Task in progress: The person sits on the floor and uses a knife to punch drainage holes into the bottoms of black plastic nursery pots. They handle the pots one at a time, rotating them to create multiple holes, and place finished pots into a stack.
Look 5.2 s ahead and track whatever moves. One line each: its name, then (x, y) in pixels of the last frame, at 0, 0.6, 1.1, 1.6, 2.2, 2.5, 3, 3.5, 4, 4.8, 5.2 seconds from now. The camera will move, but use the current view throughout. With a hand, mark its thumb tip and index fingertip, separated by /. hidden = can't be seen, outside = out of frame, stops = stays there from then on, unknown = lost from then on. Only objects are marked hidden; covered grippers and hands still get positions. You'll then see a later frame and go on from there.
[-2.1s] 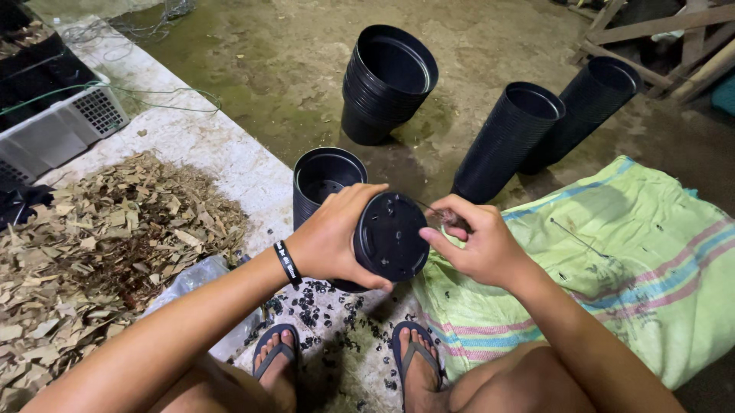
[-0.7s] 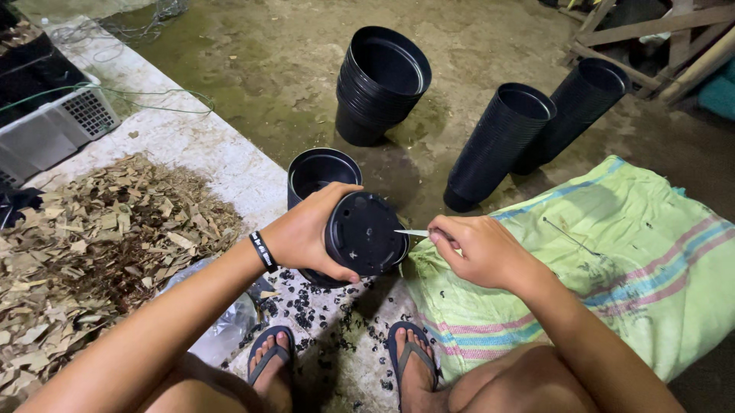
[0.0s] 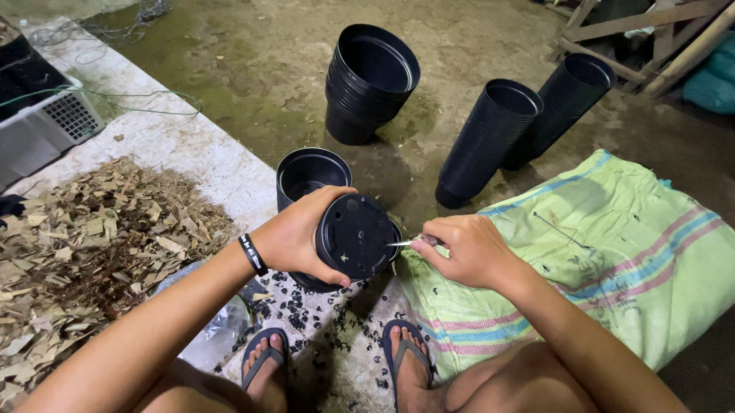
black plastic nursery pot: (350, 236) (354, 241) (350, 230) (345, 217) (338, 204) (337, 200) (339, 199) (335, 196) (340, 198) stops
small knife: (416, 242) (397, 246) (400, 234) (398, 230) (394, 215) (397, 228) (401, 217) (392, 209) (394, 206) (392, 217) (390, 221)
left hand: (345, 283)/(356, 190) (351, 285)/(358, 194) (357, 283)/(367, 193) (344, 281)/(381, 200) (348, 268)/(371, 186) (350, 259)/(374, 188) (356, 250)/(354, 166) (354, 255)/(358, 171) (359, 255)/(364, 173) (347, 263)/(366, 186) (347, 265)/(365, 189)
right hand: (415, 246)/(435, 244) (401, 252)/(421, 248) (395, 238)/(420, 239) (397, 227)/(412, 260) (400, 222)/(408, 224) (397, 220)/(401, 241) (404, 230)/(402, 225) (399, 221)/(398, 205) (399, 215)/(399, 206) (395, 213)/(390, 234) (399, 228)/(411, 232)

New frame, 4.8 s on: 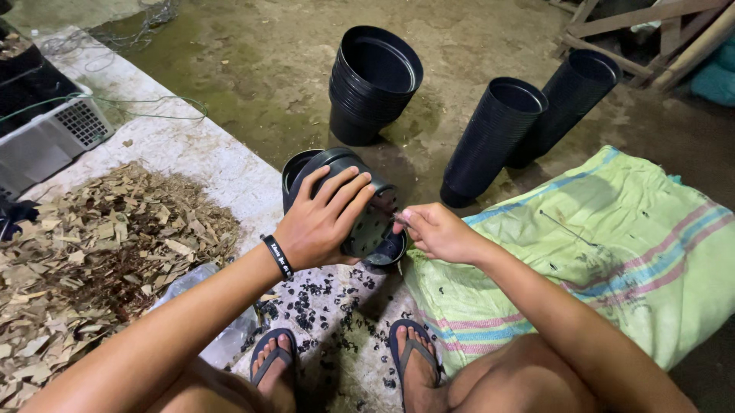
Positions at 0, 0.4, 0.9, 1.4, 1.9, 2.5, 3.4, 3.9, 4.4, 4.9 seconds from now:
black plastic nursery pot: (347, 204) (346, 205) (350, 202) (352, 202) (349, 205) (351, 213) (355, 226) (356, 237) (350, 221) (341, 209)
small knife: (397, 217) (395, 221) (409, 215) (414, 213) (409, 218) (399, 233) (378, 247) (373, 260) (377, 248) (376, 239)
left hand: (353, 263)/(371, 186) (353, 265)/(370, 189) (363, 250)/(351, 165) (361, 247)/(342, 156) (363, 255)/(356, 172) (361, 257)/(343, 168) (367, 270)/(354, 184) (367, 284)/(360, 200) (363, 266)/(367, 180) (360, 257)/(356, 171)
right hand: (400, 213)/(395, 234) (404, 228)/(416, 232) (418, 217)/(415, 238) (422, 223)/(422, 214) (416, 213)/(412, 235) (406, 246)/(407, 231) (381, 255)/(400, 245) (383, 267)/(390, 253) (377, 252)/(397, 251) (385, 246)/(390, 242)

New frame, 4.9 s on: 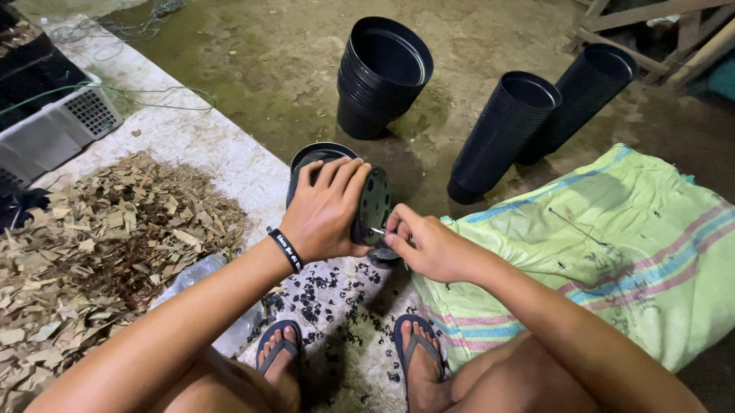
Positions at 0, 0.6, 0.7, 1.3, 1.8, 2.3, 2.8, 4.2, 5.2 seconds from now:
black plastic nursery pot: (349, 202) (341, 176) (342, 178) (337, 175) (337, 176) (342, 174) (345, 186) (355, 191) (365, 191)
small knife: (384, 233) (379, 229) (379, 229) (382, 226) (385, 223) (386, 226) hidden (391, 231) (449, 190)
left hand: (367, 251)/(366, 163) (366, 230)/(372, 159) (366, 232)/(369, 157) (366, 228)/(365, 149) (365, 229)/(361, 148) (373, 225)/(369, 153) (373, 237)/(372, 160) (376, 246)/(369, 162) (377, 228)/(340, 141)
right hand: (393, 240)/(398, 236) (387, 230)/(385, 244) (386, 228)/(383, 241) (409, 241)/(395, 211) (399, 226)/(395, 228) (383, 225)/(381, 241) (385, 246)/(399, 244) (392, 224)/(390, 244) (430, 198)/(434, 201)

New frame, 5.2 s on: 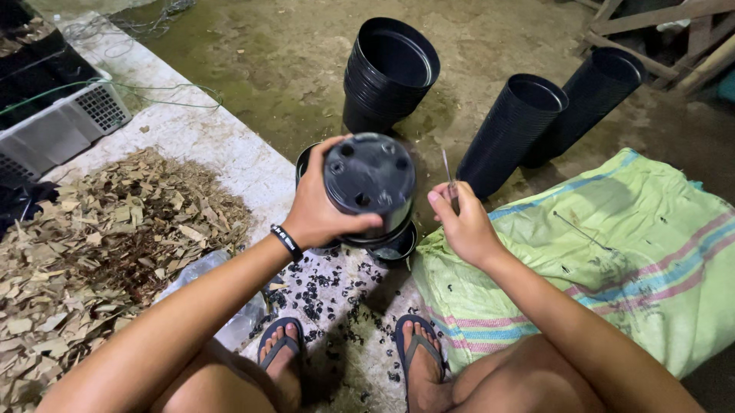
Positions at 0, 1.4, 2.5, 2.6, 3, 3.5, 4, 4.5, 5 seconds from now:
black plastic nursery pot: (367, 186) (329, 165) stops
black plastic nursery pot: (394, 242) (385, 235) (381, 254) (380, 253) (424, 246) (364, 192) (376, 223) (366, 230) (359, 236)
small knife: (451, 187) (468, 160) (464, 167) (460, 166) (450, 169) (423, 175) (404, 198) (410, 200) (403, 217)
left hand: (379, 223)/(343, 136) (391, 265)/(392, 262) (384, 285)/(393, 278) (390, 276)/(390, 274) (416, 224)/(412, 222) (308, 173)/(321, 185) (358, 275)/(346, 171) (364, 278)/(362, 183) (357, 281)/(361, 191)
right hand: (433, 195)/(436, 198) (468, 167)/(475, 167) (463, 173)/(472, 175) (460, 172)/(468, 174) (455, 131)/(469, 136) (390, 240)/(418, 155) (383, 260)/(396, 181) (413, 207)/(425, 208) (408, 224)/(427, 224)

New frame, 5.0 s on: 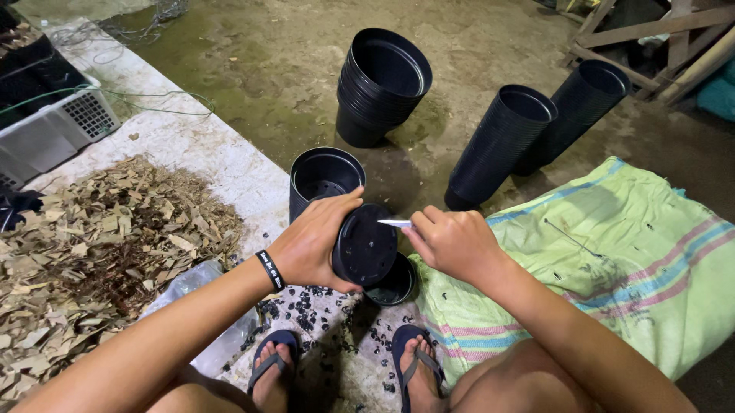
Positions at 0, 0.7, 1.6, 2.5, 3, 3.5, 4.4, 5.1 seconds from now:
black plastic nursery pot: (359, 243) (357, 252) (341, 236) (340, 223) (338, 215) (341, 211) (350, 224) (341, 207)
small knife: (401, 224) (387, 225) (388, 217) (391, 216) (393, 222) (400, 222) (395, 215) (413, 216)
left hand: (356, 289)/(359, 199) (356, 296)/(363, 211) (350, 279)/(354, 200) (347, 276)/(367, 199) (343, 255)/(370, 206) (354, 263)/(373, 201) (355, 278)/(370, 199) (347, 254)/(326, 160)
right hand: (406, 231)/(424, 231) (388, 231)/(407, 225) (396, 229)/(399, 220) (397, 222)/(397, 218) (392, 229)/(389, 222) (404, 217)/(394, 235) (401, 217)/(403, 228) (411, 231)/(419, 220)

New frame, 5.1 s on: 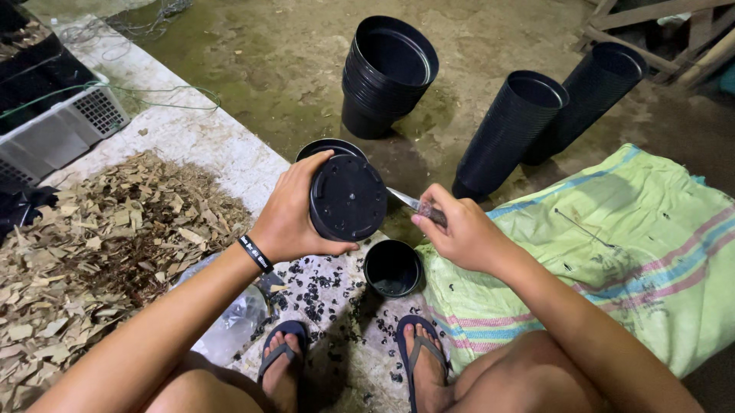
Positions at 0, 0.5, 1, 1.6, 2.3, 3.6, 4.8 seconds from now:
black plastic nursery pot: (345, 198) (356, 213) (364, 210) (350, 201) (343, 204) (336, 199) (332, 184)
small knife: (418, 206) (396, 200) (393, 185) (408, 191) (401, 224) (394, 223) (392, 220)
left hand: (352, 246)/(328, 152) (365, 259)/(351, 168) (378, 255)/(359, 167) (360, 245)/(331, 155) (355, 249)/(333, 157) (351, 254)/(353, 168) (350, 224)/(357, 170)
right hand: (415, 222)/(424, 211) (405, 215)/(408, 196) (396, 200)/(412, 185) (415, 198)/(420, 205) (412, 235)/(419, 223) (397, 227)/(402, 224) (393, 217)/(394, 233)

